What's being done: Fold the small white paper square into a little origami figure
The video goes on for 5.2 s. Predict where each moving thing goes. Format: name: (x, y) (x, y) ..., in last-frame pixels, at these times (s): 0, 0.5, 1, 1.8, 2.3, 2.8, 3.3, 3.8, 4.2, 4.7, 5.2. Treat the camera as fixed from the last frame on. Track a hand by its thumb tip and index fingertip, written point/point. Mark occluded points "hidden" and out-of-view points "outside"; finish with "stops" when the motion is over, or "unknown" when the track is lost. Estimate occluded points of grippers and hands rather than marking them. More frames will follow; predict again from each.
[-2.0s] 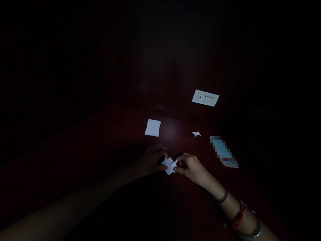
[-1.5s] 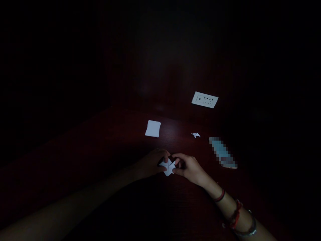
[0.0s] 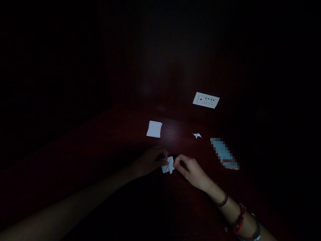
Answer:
partly folded white origami paper: (168, 165) (170, 164) (172, 165) (169, 166) (171, 162) (170, 159) (171, 158) (173, 165) (171, 165) stops
left hand: (168, 162)/(167, 161) (170, 167)/(172, 146) (172, 168)/(174, 144) (168, 168)/(169, 149) (171, 164)/(172, 148) (172, 159)/(170, 145) (171, 160)/(169, 145) (172, 166)/(168, 142) (171, 163)/(170, 140) (172, 166)/(171, 143) (172, 164)/(172, 143)
right hand: (177, 165)/(175, 168) (179, 166)/(177, 161) (178, 168)/(179, 155) (177, 168)/(175, 157) (175, 166)/(177, 148) (175, 164)/(178, 147) (180, 162)/(180, 145) (177, 164)/(174, 155) (176, 166)/(175, 151) stops

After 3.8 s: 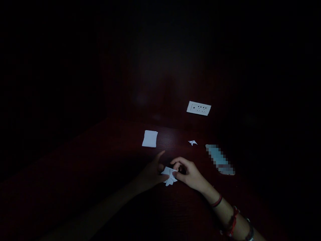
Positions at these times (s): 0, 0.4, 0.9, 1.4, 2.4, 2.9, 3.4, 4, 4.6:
partly folded white origami paper: (170, 175) (168, 176) (166, 176) (167, 175) (166, 177) (170, 178) (168, 182) (168, 174) (170, 177)
left hand: (168, 176)/(164, 152) (168, 173)/(166, 150) (169, 176)/(167, 153) (169, 174)/(168, 153) (168, 178)/(166, 154) (172, 179)/(169, 150) (167, 182)/(167, 153) (164, 179)/(173, 159) (164, 185)/(170, 183)
right hand: (174, 174)/(171, 165) (173, 176)/(171, 160) (173, 176)/(171, 160) (173, 175)/(172, 159) (177, 175)/(176, 156) (173, 179)/(168, 162) (180, 174)/(175, 158) (176, 178)/(173, 180) (175, 178)/(170, 171)

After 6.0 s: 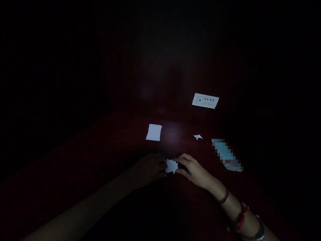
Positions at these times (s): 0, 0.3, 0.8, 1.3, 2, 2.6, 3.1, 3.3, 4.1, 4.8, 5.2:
left hand: (166, 175)/(168, 169) (166, 175)/(170, 166) (166, 169)/(172, 166) (166, 174)/(172, 173) (168, 174)/(173, 172) (168, 172)/(173, 171) (166, 174)/(173, 171) (167, 175)/(173, 173) (167, 177)/(176, 170) (164, 179)/(173, 173) (164, 180)/(173, 173)
right hand: (178, 172)/(173, 160) (177, 171)/(173, 168) (177, 174)/(173, 172) (177, 174)/(174, 174) (176, 170)/(173, 172) (177, 166)/(175, 170) stops

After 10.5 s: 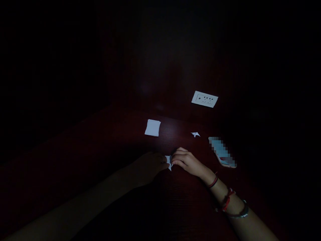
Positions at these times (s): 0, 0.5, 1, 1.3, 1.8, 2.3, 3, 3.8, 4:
left hand: (161, 171)/(172, 167) (159, 171)/(171, 168) (159, 171)/(172, 169) (158, 172)/(172, 169) (157, 172)/(172, 170) (159, 172)/(174, 168) (158, 169)/(171, 169) (155, 169)/(172, 167) (154, 169)/(173, 168)

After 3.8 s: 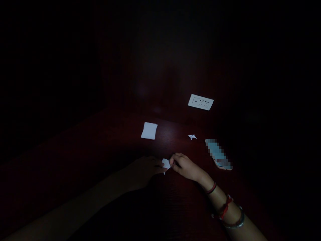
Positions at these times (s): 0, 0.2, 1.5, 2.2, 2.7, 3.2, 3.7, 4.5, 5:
left hand: (151, 173)/(169, 171) (150, 174)/(169, 172) (155, 179)/(169, 173) (158, 174)/(169, 172) (157, 173)/(169, 173) (155, 174)/(168, 174) (153, 175)/(167, 173) stops
right hand: (173, 166)/(170, 166) (176, 168)/(168, 170) (182, 165)/(173, 167) (170, 168)/(170, 165) (171, 168)/(171, 165) (173, 166)/(170, 163) (172, 164)/(167, 158) (170, 163)/(168, 164) (171, 166)/(166, 168)

